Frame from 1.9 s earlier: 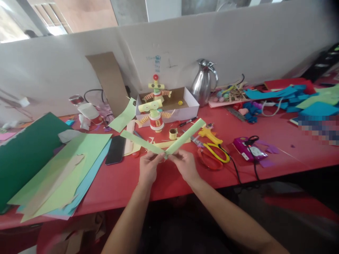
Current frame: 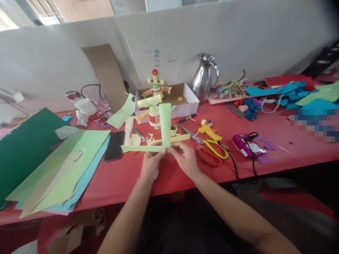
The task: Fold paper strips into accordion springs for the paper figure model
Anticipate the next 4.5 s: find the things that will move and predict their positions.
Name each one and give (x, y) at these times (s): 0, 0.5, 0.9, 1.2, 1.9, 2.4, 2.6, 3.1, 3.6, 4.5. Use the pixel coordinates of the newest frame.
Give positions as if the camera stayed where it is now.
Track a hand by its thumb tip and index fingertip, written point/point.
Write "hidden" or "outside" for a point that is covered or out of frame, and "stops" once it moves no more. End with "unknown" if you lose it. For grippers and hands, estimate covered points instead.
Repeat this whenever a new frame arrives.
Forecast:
joined light green paper strips: (166, 147) (162, 154) (165, 155) (166, 150) (165, 153) (165, 152) (165, 153) (166, 154) (166, 153) (168, 151)
right hand: (170, 148)/(169, 147) (164, 158)/(163, 148) (168, 154)/(166, 154) (167, 152)/(167, 152) (169, 152)/(166, 150) (168, 152)/(165, 149) (168, 153)/(165, 149) (167, 153)/(169, 157) (168, 149)/(169, 156) (170, 147)/(171, 154)

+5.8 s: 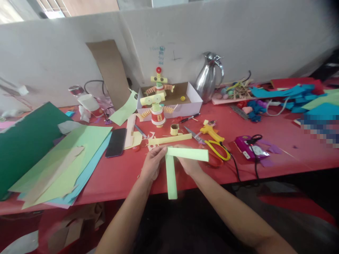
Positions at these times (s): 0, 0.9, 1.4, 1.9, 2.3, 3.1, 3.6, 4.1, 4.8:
joined light green paper strips: (170, 152) (166, 151) (169, 153) (168, 152) (171, 165) (172, 173) (169, 172) (167, 170) (176, 168)
left hand: (167, 148)/(170, 146) (162, 147)/(165, 148) (166, 150)/(169, 148) (167, 155)/(167, 148) (170, 169)/(168, 158) (174, 179)/(170, 169) (169, 176)/(164, 168) (162, 168)/(160, 167) (173, 168)/(174, 165)
right hand: (170, 150)/(171, 152) (167, 153)/(164, 154) (170, 151)/(170, 149) (170, 152)/(169, 150) (175, 168)/(180, 164) (178, 172)/(182, 172) (173, 171)/(172, 170) (170, 170)/(173, 165) (175, 171)/(176, 167)

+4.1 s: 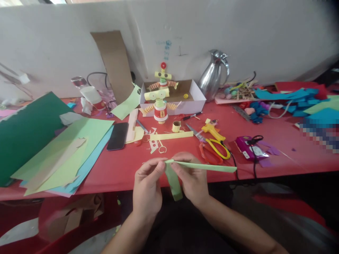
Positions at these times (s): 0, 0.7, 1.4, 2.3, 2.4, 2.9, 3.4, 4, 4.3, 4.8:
joined light green paper strips: (170, 164) (178, 162) (177, 153) (167, 141) (167, 142) (166, 142) (170, 143) (170, 145) (168, 144) (166, 147)
left hand: (165, 162)/(163, 161) (175, 162)/(177, 160) (176, 154)/(174, 151) (166, 146)/(167, 144) (166, 146)/(167, 145) (165, 144)/(164, 144) (171, 145)/(169, 144) (168, 142)/(168, 144) (168, 143)/(167, 145) (165, 141)/(164, 147)
right hand: (173, 164)/(176, 160) (178, 165)/(178, 162) (183, 154)/(181, 152) (169, 145)/(170, 146) (168, 145)/(170, 146) (168, 148)/(172, 146) (172, 143)/(172, 145) (170, 144)/(169, 143) (172, 145)/(168, 142) (178, 148)/(166, 141)

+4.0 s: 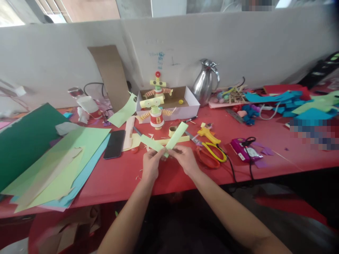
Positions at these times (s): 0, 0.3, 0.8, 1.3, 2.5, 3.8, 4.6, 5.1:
left hand: (165, 148)/(165, 150) (165, 149)/(164, 151) (162, 148)/(161, 153) (165, 151)/(163, 155) (167, 155)/(166, 156) (165, 149)/(164, 147) (169, 149)/(170, 144) (168, 154)/(169, 150)
right hand: (167, 150)/(165, 149) (169, 151)/(165, 148) (175, 153)/(163, 147) (174, 152)/(166, 144) (168, 153)/(166, 155) (172, 149)/(173, 147) (171, 150)/(172, 146) (172, 152)/(171, 148)

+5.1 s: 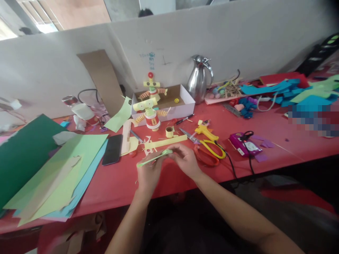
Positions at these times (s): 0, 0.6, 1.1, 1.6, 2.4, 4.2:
joined light green paper strips: (165, 153) (161, 166) (166, 169) (167, 158) (164, 153) (160, 154)
left hand: (165, 156)/(166, 152) (158, 165)/(163, 160) (158, 167)/(167, 164) (164, 164)/(164, 165) (163, 152)/(160, 149) (163, 156)/(164, 156)
right hand: (168, 154)/(168, 150) (166, 160)/(162, 161) (168, 167)/(164, 161) (168, 162)/(167, 164) (166, 153)/(166, 150) (166, 156)/(165, 155)

